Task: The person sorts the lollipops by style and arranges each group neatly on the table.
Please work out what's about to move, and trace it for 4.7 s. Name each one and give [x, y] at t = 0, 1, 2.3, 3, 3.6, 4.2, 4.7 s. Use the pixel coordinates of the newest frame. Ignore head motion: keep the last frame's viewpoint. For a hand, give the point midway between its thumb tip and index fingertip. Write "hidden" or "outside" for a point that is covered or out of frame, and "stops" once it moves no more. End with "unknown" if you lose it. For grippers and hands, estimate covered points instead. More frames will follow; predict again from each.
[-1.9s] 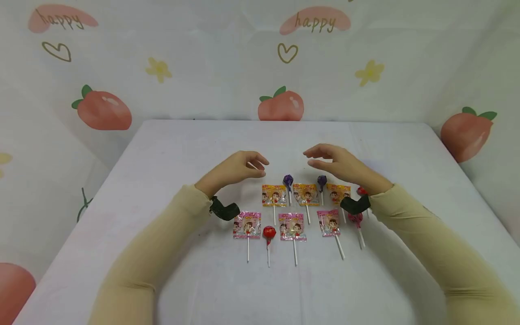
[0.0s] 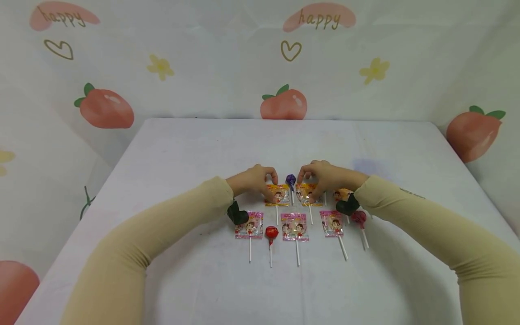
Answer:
flat lollipop in orange wrapper: [277, 196] [277, 195] [269, 180] [258, 138] [255, 154] stops
left hand: [274, 193] [275, 195] [270, 175] [254, 132] [253, 147] stops

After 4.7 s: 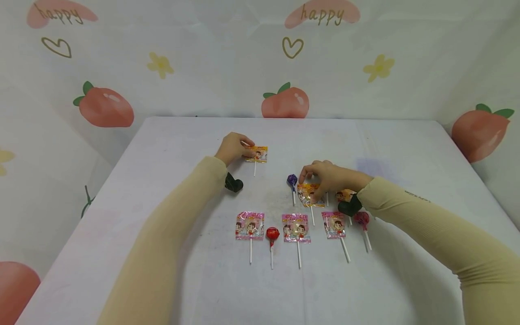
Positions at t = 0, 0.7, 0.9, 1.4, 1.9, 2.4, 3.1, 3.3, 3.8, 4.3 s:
flat lollipop in orange wrapper: [311, 196] [311, 195] [311, 195] [312, 196] [311, 195] [310, 191] [311, 187] [311, 186] [311, 182] [310, 180]
right hand: [304, 193] [303, 193] [303, 193] [303, 193] [304, 192] [306, 189] [308, 183] [308, 182] [307, 178] [307, 175]

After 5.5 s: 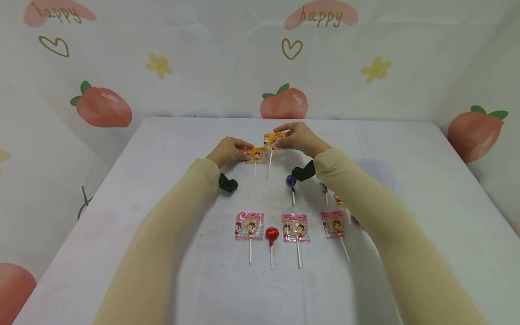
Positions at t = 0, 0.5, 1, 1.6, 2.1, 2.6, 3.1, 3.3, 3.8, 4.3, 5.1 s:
flat lollipop in orange wrapper: [274, 144] [275, 154] stops
right hand: [271, 138] [273, 148] [277, 150] [279, 151] [278, 152] [278, 153] [278, 153] [278, 153] [278, 152] [283, 130] [341, 119]

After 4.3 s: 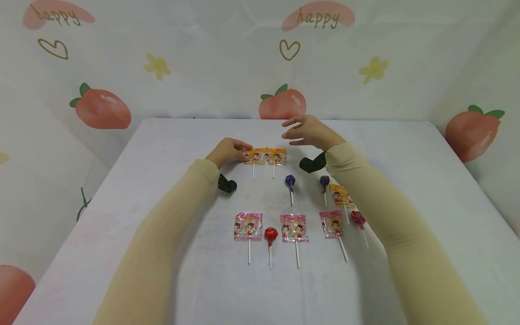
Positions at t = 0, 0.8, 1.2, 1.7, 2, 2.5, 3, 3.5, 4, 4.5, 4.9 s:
flat lollipop in orange wrapper: [341, 196] [341, 196] [341, 196] [341, 196] [341, 196] [343, 195] [343, 193] [343, 188] [345, 181] [346, 174] [344, 158]
right hand: [281, 131] [339, 119] [354, 141] [344, 178] [342, 187] [335, 193] [335, 194] [339, 188] [339, 178] [340, 170] [341, 151]

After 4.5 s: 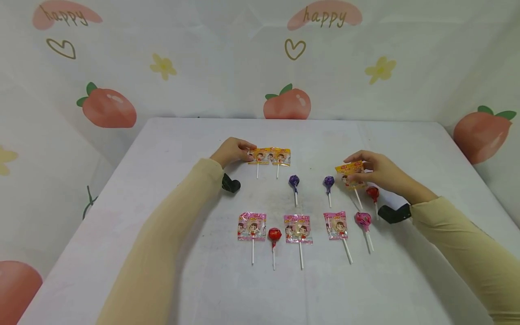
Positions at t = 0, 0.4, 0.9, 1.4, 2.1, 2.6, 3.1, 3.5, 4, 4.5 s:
flat lollipop in orange wrapper: [351, 175] [350, 158] [332, 126] [306, 134] [301, 155] stops
right hand: [346, 170] [347, 151] [330, 120] [306, 128] [300, 150] [300, 152] [300, 152] [300, 153] [300, 153] [303, 141]

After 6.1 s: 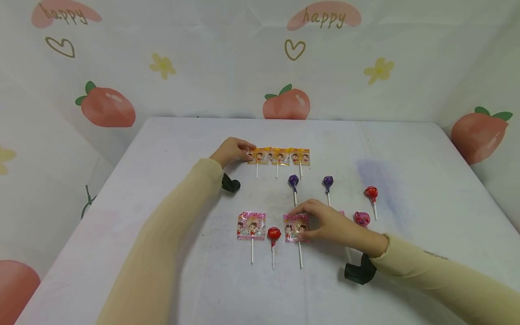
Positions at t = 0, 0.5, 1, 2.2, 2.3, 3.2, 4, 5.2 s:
flat lollipop in pink wrapper: [297, 228] [297, 229] [298, 228] [310, 194] [314, 183] [327, 126] [321, 150] [320, 156]
right hand: [291, 229] [290, 233] [291, 230] [305, 192] [309, 180] [327, 118] [322, 143] [320, 150]

